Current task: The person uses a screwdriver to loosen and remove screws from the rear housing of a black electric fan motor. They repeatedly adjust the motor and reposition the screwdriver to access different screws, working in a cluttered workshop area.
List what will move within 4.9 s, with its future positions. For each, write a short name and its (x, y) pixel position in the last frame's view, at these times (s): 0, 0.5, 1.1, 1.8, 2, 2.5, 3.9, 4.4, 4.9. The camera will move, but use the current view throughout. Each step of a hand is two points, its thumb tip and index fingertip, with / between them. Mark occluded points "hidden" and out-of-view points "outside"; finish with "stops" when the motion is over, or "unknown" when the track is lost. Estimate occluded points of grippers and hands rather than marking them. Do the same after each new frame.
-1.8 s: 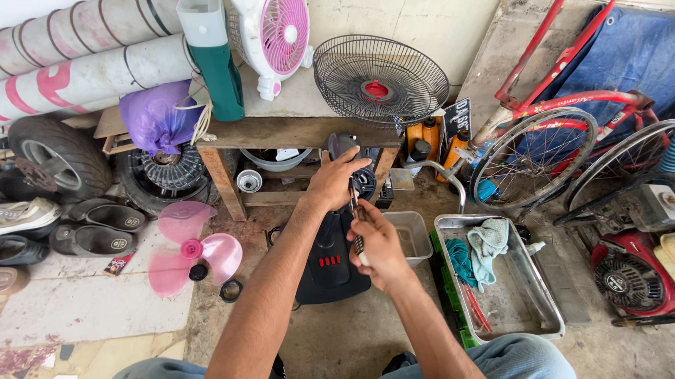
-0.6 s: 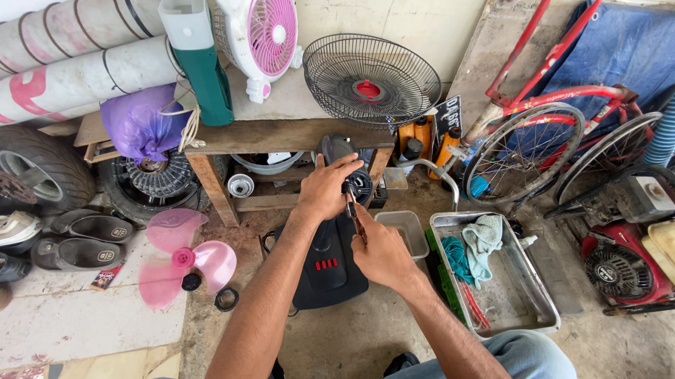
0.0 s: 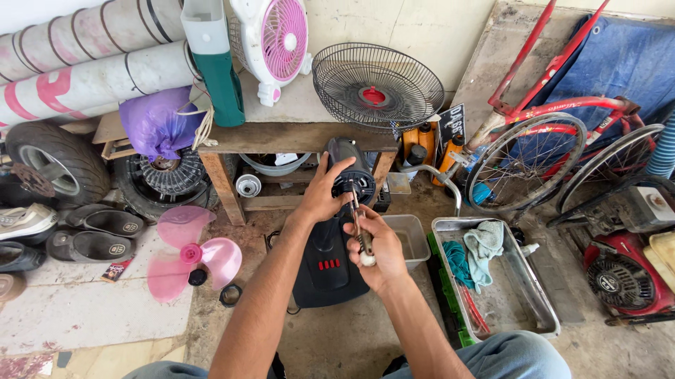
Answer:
screwdriver with red, white and black handle: (362, 234) (363, 232) (364, 216) (364, 220) (356, 223) (363, 232) (358, 235) (361, 230) (367, 232)
left hand: (355, 197)/(353, 157) (354, 196)/(355, 161) (352, 196)/(352, 159) (365, 198)/(362, 207) (357, 196)/(357, 202) (350, 195)/(362, 200) (356, 196)/(358, 204) (350, 190)/(361, 199) (361, 197)/(359, 204)
right hand: (364, 218)/(359, 208) (364, 212)/(357, 199) (364, 229)/(366, 202) (359, 236)/(374, 206) (354, 236)/(369, 215) (373, 226)/(351, 237) (360, 225)/(360, 232) (372, 221)/(352, 232) (371, 223)/(368, 232)

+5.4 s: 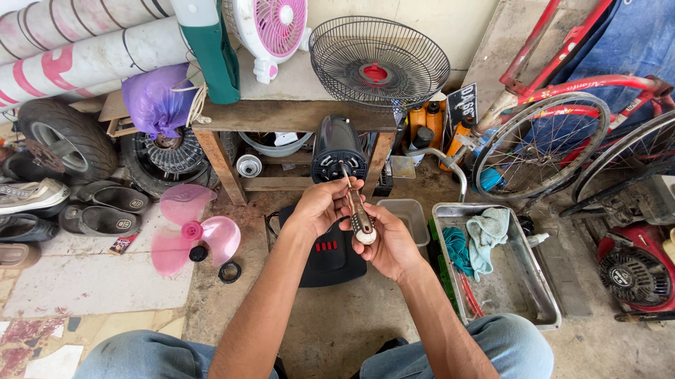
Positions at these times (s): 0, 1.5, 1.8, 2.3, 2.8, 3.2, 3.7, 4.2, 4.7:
screwdriver with red, white and black handle: (358, 213) (352, 215) (351, 216) (353, 220) (375, 213) (380, 211) (383, 210) stops
left hand: (344, 177)/(356, 182) (353, 182)/(349, 191) (348, 180)/(352, 190) (341, 182)/(353, 189) (344, 163)/(335, 166) (344, 162)/(337, 168) (342, 163)/(323, 160) (340, 163)/(318, 158) (337, 161)/(326, 154)
right hand: (368, 200)/(348, 211) (343, 214)/(348, 217) (361, 199)/(336, 207) (359, 204)/(347, 208) (379, 204)/(372, 200) (384, 201)/(377, 197) stops

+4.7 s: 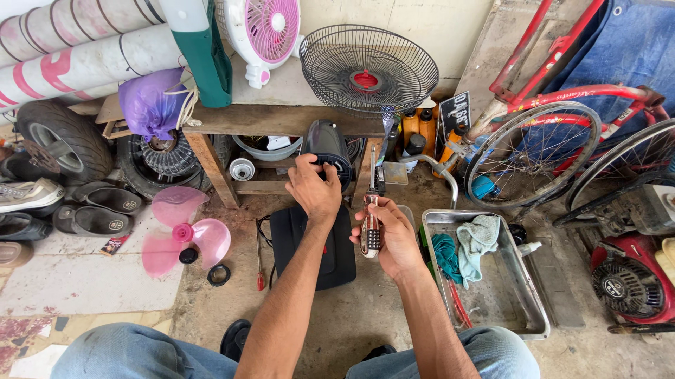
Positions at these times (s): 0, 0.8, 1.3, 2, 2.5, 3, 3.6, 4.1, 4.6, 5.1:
screwdriver with red, white and black handle: (372, 214) (364, 218) (363, 218) (358, 224) (347, 232) (343, 232) (332, 230) (329, 226) (341, 229) (341, 229)
left hand: (327, 166)/(315, 159) (327, 170)/(327, 167) (320, 176)/(331, 167) (318, 172)/(327, 165) (331, 186)/(334, 190) (338, 188)/(338, 193) (338, 185)/(337, 193) (329, 181)/(341, 188) (338, 189)/(344, 196) (328, 181)/(328, 186)
right hand: (374, 204)/(368, 200) (365, 209)/(361, 206) (364, 209)/(360, 207) (358, 212)/(352, 212) (349, 218)/(337, 220) (346, 218)/(334, 217) (335, 212)/(325, 216) (335, 210)/(314, 214) (342, 206)/(326, 216) (335, 210)/(338, 219)

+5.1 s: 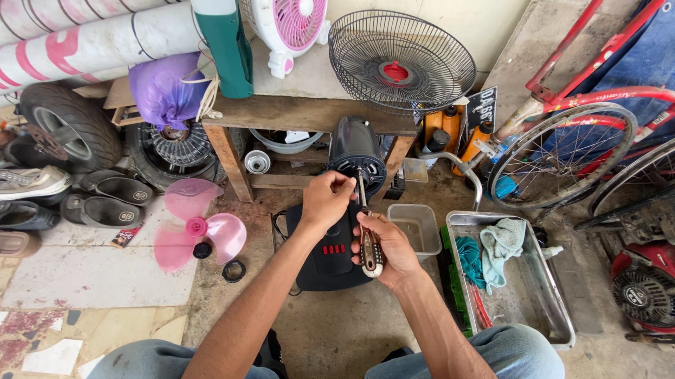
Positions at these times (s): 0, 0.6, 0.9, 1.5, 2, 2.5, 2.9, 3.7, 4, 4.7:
screwdriver with red, white and black handle: (368, 234) (380, 233) (386, 232) (386, 237) (375, 230) (377, 229) (376, 230) (370, 222) (376, 228) (360, 228)
left hand: (352, 180)/(351, 185) (359, 168)/(360, 164) (348, 168)/(353, 159) (352, 167)/(349, 163) (348, 170)/(354, 164) (354, 169)/(354, 164) stops
right hand: (362, 214)/(364, 223) (373, 215)/(378, 218) (379, 214)/(383, 218) (380, 218)/(383, 222) (380, 216)/(368, 207) (383, 217)/(370, 206) (381, 219)/(370, 207) (374, 225)/(371, 210) (379, 209)/(357, 203) (363, 200)/(352, 206)

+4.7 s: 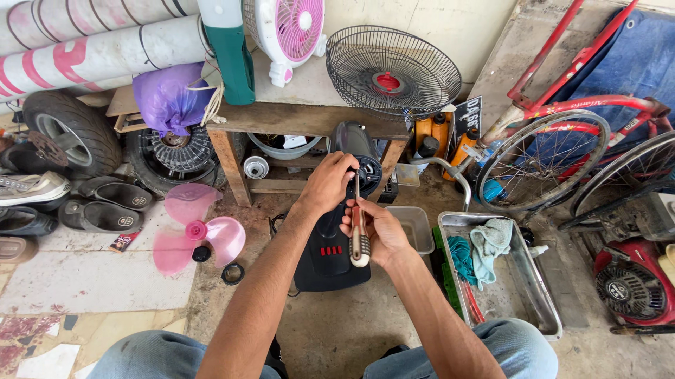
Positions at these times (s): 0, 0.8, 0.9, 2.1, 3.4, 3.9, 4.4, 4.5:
screwdriver with red, white and black handle: (359, 225) (362, 223) (364, 224) (376, 223) (387, 222) (388, 220) (392, 222) (394, 222)
right hand: (361, 199)/(351, 205) (358, 188)/(356, 197) (367, 188)/(353, 194) (362, 183)/(361, 188) (368, 183)/(364, 188) (369, 182)/(365, 187) (375, 183)/(372, 192) (377, 182)/(373, 192)

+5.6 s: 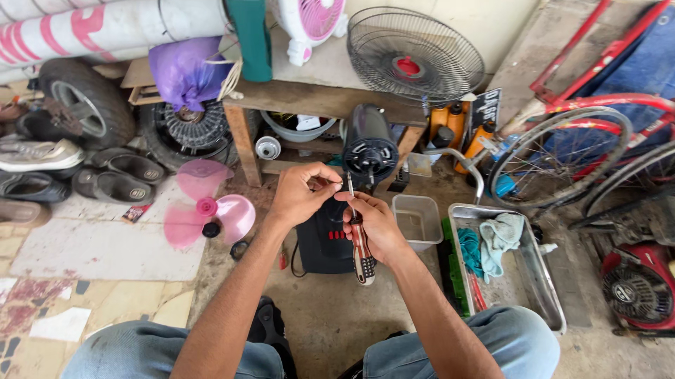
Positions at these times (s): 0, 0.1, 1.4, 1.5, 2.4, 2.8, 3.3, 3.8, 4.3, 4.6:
screwdriver with red, white and black handle: (359, 238) (342, 232) (308, 115) (308, 115) (353, 169) (377, 207) (359, 218) (358, 213) stops
small metal screw: hidden hidden (276, 98) (276, 100) (323, 107) (356, 147) (349, 168) (352, 161) stops
left hand: (337, 185)/(337, 180) (314, 178)/(312, 172) (265, 101)/(275, 96) (266, 100)/(274, 97) (324, 110)/(340, 119) (352, 145)/(360, 151) (351, 178)/(356, 172) (353, 174)/(349, 160) stops
right hand: (352, 198)/(337, 198) (333, 191)/(320, 192) (286, 87)/(284, 94) (286, 86)/(283, 93) (334, 122)/(323, 131) (367, 163)/(352, 171) (364, 208)/(359, 195) (363, 205)/(358, 191) (364, 203)/(354, 191) (362, 207)/(352, 199)

